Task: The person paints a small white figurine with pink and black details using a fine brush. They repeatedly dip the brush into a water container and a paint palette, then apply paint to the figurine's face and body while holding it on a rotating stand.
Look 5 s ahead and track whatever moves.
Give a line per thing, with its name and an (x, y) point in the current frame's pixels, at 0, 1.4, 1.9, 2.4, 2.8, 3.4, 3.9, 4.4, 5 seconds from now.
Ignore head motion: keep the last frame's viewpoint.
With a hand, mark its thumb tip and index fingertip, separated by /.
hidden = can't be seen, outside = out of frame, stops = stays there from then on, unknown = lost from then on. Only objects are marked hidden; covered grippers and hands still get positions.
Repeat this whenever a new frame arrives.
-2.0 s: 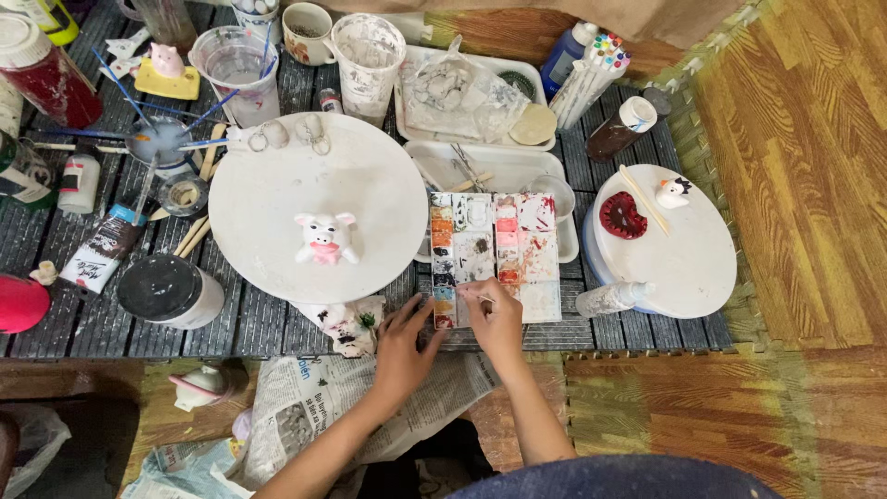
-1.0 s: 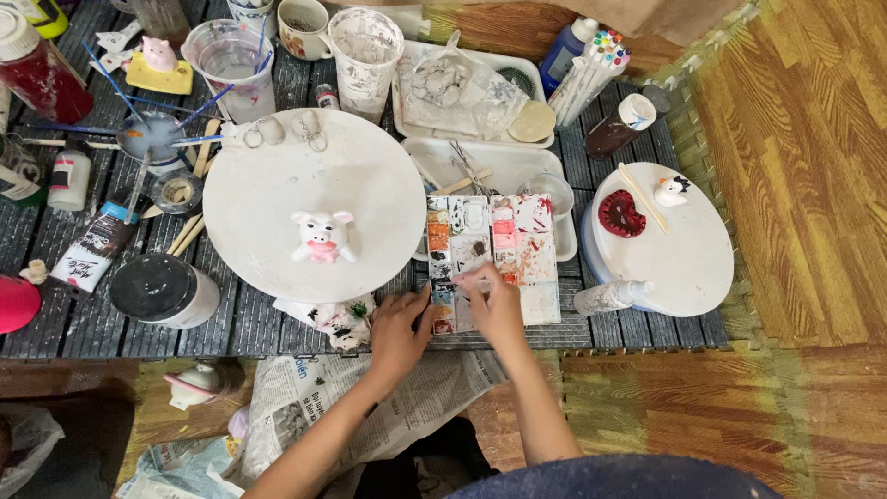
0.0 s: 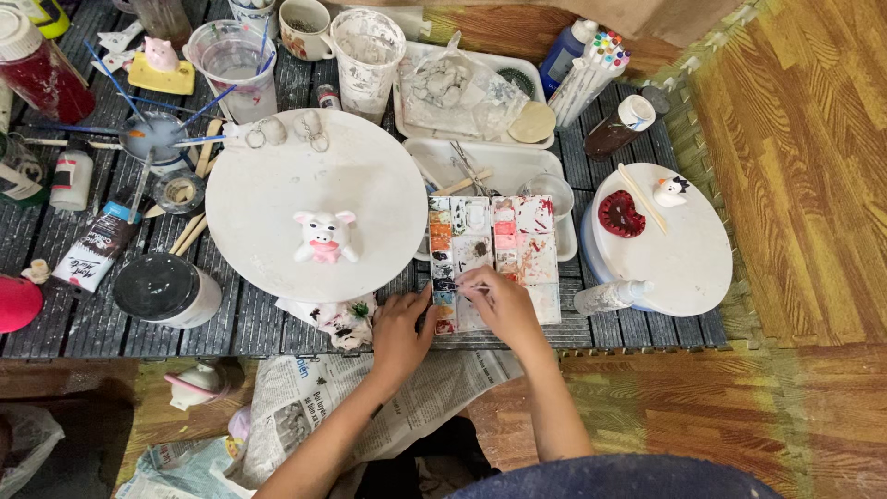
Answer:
fine paintbrush with pale pink handle: (470, 287) (474, 310) (383, 322) (374, 316) (366, 321) (419, 324) (492, 300) (479, 307) (463, 299)
left hand: (432, 310)/(427, 286) (426, 336)/(412, 303) (288, 332)/(268, 309) (311, 349)/(304, 335) (327, 331)/(311, 322) (321, 329)/(308, 319) (337, 349)/(319, 327) (447, 347)/(426, 286) (444, 341)/(432, 279)
right hand: (465, 287)/(470, 283) (469, 304)/(473, 310) (372, 324)/(380, 323) (362, 316)/(371, 315) (356, 318)/(366, 315) (422, 325)/(428, 326) (487, 299)/(493, 297) (477, 304)/(482, 302) (468, 306)/(469, 305)

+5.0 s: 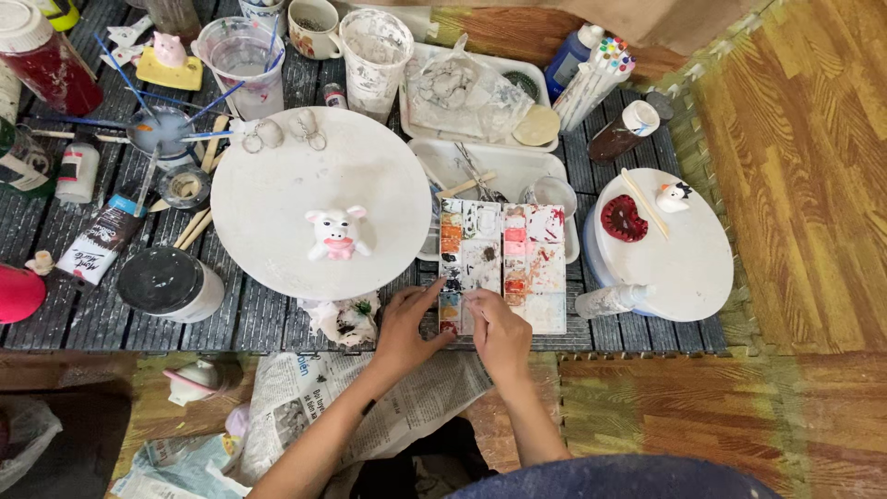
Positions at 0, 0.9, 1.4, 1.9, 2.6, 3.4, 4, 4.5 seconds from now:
fine paintbrush with pale pink handle: (471, 298) (477, 296) (477, 296) (490, 291) (492, 292) (470, 285) (483, 286) (482, 286)
left hand: (451, 339)/(440, 277) (445, 314)/(440, 275) (444, 311)/(439, 281) stops
right hand: (476, 305)/(477, 304) (481, 300)/(486, 298) (481, 300)/(479, 298) (485, 287)/(490, 289) (480, 286)/(482, 284) (463, 281)/(458, 278) (480, 286)/(475, 281) (473, 286)/(468, 282)

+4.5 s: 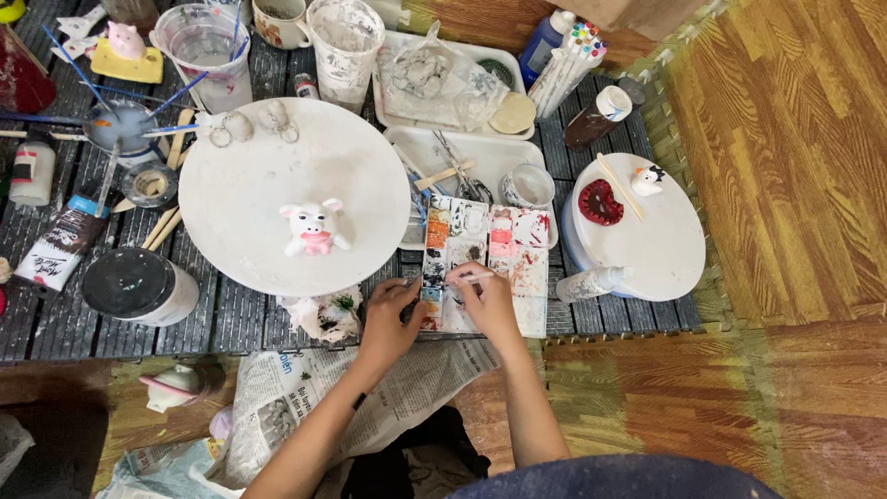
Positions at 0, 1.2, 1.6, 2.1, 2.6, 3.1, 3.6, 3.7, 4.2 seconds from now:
fine paintbrush with pale pink handle: (464, 279) (475, 270) (481, 278) (490, 288) (415, 302) (367, 319) (463, 313) (488, 315) (498, 310)
crumpled paint-stained tissue: (324, 313) (324, 313) (324, 313) (324, 313) (324, 313) (324, 319) (331, 315) (331, 317) (357, 314)
left hand: (421, 305)/(419, 279) (424, 305)/(421, 280) (424, 304)/(422, 281) (425, 306)/(421, 282) (343, 350)/(336, 331) (340, 345)/(329, 315) (355, 348)/(327, 315) (351, 351)/(329, 319) (340, 336)/(341, 319)
right hand: (455, 279)/(450, 275) (460, 272)/(456, 271) (472, 276)/(467, 273) (474, 285)/(474, 281) (403, 304)/(404, 301) (350, 319)/(356, 310) (444, 312)/(448, 307) (468, 313)/(475, 308) (489, 311)/(494, 306)

